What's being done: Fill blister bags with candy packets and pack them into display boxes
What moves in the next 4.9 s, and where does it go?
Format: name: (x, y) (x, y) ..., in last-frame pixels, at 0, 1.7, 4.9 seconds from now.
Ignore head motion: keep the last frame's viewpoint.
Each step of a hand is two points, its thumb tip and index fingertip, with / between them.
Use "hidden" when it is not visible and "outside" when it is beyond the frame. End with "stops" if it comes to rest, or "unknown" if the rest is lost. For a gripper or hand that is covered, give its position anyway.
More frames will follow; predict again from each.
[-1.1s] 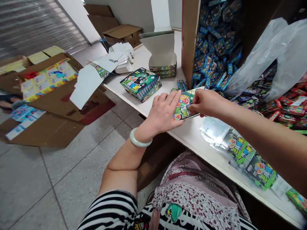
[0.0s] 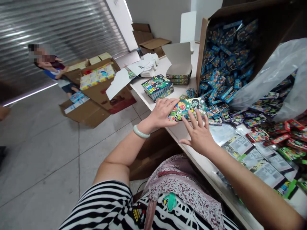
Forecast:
green candy display box: (186, 110) (156, 152) hidden
left hand: (178, 122)/(180, 100) (139, 146)/(142, 150) (163, 138)/(165, 138)
right hand: (179, 135)/(182, 116) (156, 125)/(154, 117) (161, 132)/(153, 121)

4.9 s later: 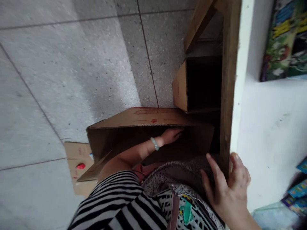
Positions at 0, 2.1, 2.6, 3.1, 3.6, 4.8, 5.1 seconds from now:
green candy display box: (285, 40) outside (284, 115) (244, 145) (243, 157) (242, 144) (242, 144)
right hand: (204, 169)/(211, 156) outside outside outside/(283, 172) (294, 223)/(273, 176) (280, 197)/(267, 162) (283, 200)/(266, 163)

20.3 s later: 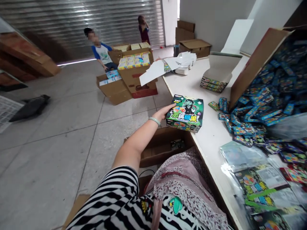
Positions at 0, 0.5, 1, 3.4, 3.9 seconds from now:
green candy display box: (185, 112) (185, 111) (160, 122) hidden hidden
left hand: (177, 104)/(180, 108) (177, 107)/(179, 110) (148, 121)/(153, 124) unknown

